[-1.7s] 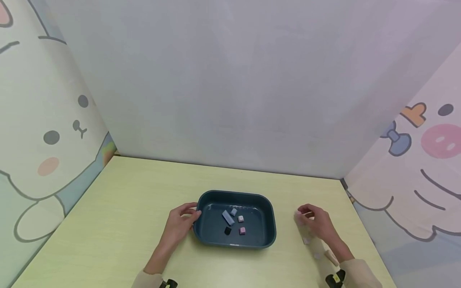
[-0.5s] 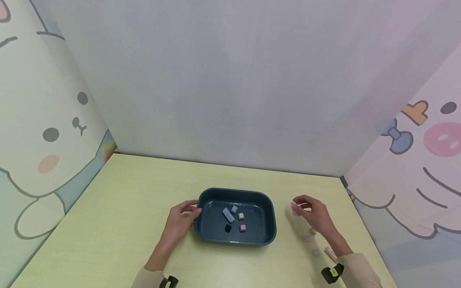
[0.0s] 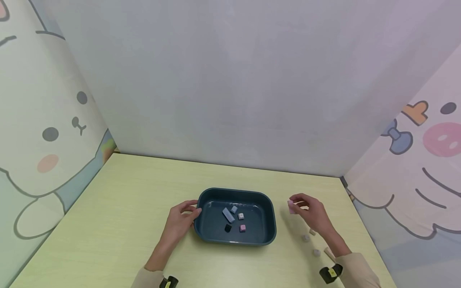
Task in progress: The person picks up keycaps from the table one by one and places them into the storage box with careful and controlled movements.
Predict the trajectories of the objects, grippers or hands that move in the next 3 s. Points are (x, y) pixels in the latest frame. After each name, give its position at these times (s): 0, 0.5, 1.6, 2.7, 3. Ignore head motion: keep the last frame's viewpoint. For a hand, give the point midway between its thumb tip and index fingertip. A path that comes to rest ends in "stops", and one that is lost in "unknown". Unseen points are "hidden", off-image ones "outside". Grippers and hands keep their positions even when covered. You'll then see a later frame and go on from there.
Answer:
long pink keycap: (291, 206) (287, 204) (274, 202) (262, 204) (259, 204)
right hand: (292, 204) (287, 202) (273, 200) (260, 202) (258, 203)

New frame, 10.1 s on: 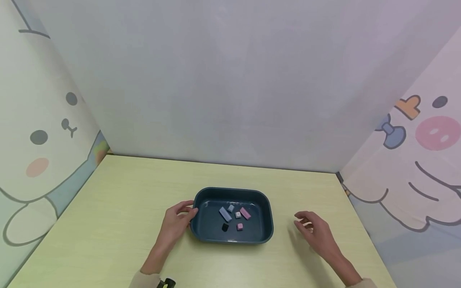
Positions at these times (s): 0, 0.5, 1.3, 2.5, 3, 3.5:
small white keycap: hidden (302, 235) (303, 234) (303, 230) (300, 226) (296, 222)
right hand: (298, 223) (303, 229) (306, 237) (303, 232) (301, 228) (297, 223)

